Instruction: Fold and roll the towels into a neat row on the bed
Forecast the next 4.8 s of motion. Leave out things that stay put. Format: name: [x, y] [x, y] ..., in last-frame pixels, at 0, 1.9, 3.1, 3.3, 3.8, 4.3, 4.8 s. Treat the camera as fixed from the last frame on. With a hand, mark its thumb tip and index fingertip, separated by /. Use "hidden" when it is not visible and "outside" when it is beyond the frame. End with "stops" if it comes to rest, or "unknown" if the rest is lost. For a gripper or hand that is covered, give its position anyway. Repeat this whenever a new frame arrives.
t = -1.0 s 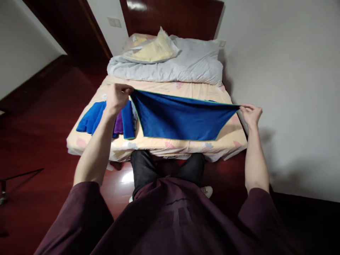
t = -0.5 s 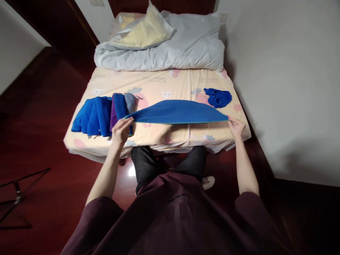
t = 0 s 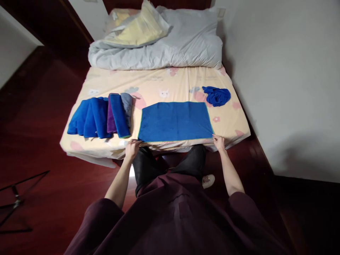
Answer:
left hand: [139, 144]/[143, 142] [149, 104]/[146, 104] [158, 128]/[155, 121] [157, 128]/[155, 122] [157, 129]/[155, 122] [157, 129]/[155, 122] [154, 132]/[150, 126]
right hand: [214, 139]/[211, 138] [186, 128]/[189, 123] [186, 128]/[189, 123] [186, 128]/[189, 123] [184, 111]/[187, 106] [201, 113]/[201, 110] [211, 137]/[212, 133]

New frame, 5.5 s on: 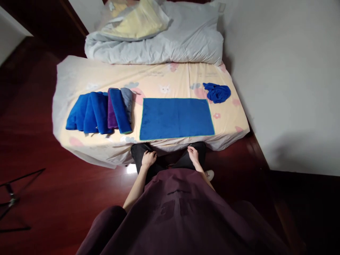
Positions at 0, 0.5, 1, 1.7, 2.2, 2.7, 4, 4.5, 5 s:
blue towel with green trim: [177, 118] [177, 118] [177, 118] [176, 119] [176, 120] [177, 120] [183, 116] [190, 99] [180, 104]
left hand: [156, 155]/[157, 154] [156, 155]/[157, 154] [157, 155]/[159, 155] [177, 114]/[178, 110] [179, 105]/[180, 102] [178, 100]/[179, 100] [172, 73]/[174, 71] [156, 57]/[151, 54] [129, 70]/[126, 68]
right hand: [188, 149]/[187, 148] [180, 140]/[182, 140] [179, 136]/[180, 138] [181, 137]/[181, 138] [181, 137]/[180, 137] [180, 137]/[180, 138] [209, 129]/[209, 130] [235, 103]/[234, 101] [231, 95]/[234, 92]

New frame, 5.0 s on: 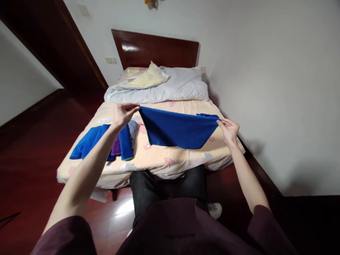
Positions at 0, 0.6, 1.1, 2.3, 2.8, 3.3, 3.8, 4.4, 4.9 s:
blue towel with green trim: [178, 130] [172, 143] [172, 138] [169, 145] [168, 147] [169, 148] stops
left hand: [142, 108]/[139, 107] [126, 129]/[123, 125] [140, 120]/[136, 120] [146, 159]/[144, 157] [148, 163]/[144, 164] [148, 152]/[146, 153] [152, 139]/[150, 138] [150, 136]/[150, 133] [153, 135]/[152, 135]
right hand: [216, 120]/[219, 118] [216, 134]/[219, 130] [201, 122]/[203, 119] [192, 154]/[196, 155] [192, 157]/[196, 158] [190, 150]/[190, 149] [184, 137]/[183, 134] [187, 136]/[186, 132] [186, 134]/[185, 132]

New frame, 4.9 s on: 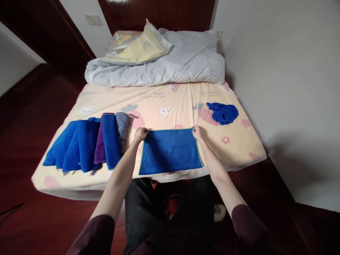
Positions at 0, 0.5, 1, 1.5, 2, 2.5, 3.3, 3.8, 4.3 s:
blue towel with green trim: [171, 151] [170, 149] [169, 145] stops
left hand: [149, 132]/[149, 131] [147, 131]/[146, 129] [144, 127]/[145, 126] [154, 133]/[152, 128] [155, 135]/[149, 129] [147, 162]/[143, 153] [143, 173]/[143, 164] [140, 172]/[142, 164] [141, 172]/[142, 167]
right hand: [192, 131]/[191, 127] [191, 129]/[190, 126] [192, 124]/[190, 124] [182, 131]/[181, 125] [179, 132]/[181, 125] [190, 151]/[190, 143] [200, 166]/[199, 159] [199, 163]/[198, 156] [199, 164]/[197, 159]

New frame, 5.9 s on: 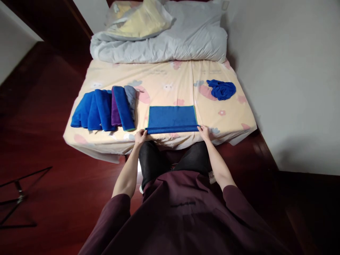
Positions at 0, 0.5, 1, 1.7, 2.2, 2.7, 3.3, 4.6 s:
right hand: [197, 126]/[199, 129] [196, 127]/[199, 129] [196, 127]/[199, 128] [197, 129]/[196, 124] [197, 132]/[192, 128] [197, 132]/[194, 126] [196, 128]/[196, 126] [196, 125]/[199, 130]

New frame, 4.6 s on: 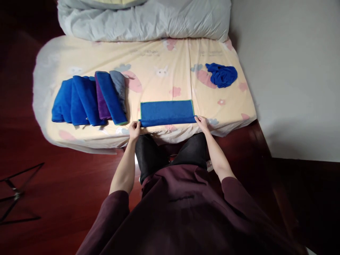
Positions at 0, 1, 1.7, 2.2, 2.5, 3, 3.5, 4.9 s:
left hand: [140, 121]/[139, 124] [141, 123]/[139, 122] [145, 125]/[143, 122] [145, 126]/[144, 122] [143, 123]/[142, 123] [140, 122]/[139, 124] [139, 120]/[138, 124] [140, 124]/[141, 123]

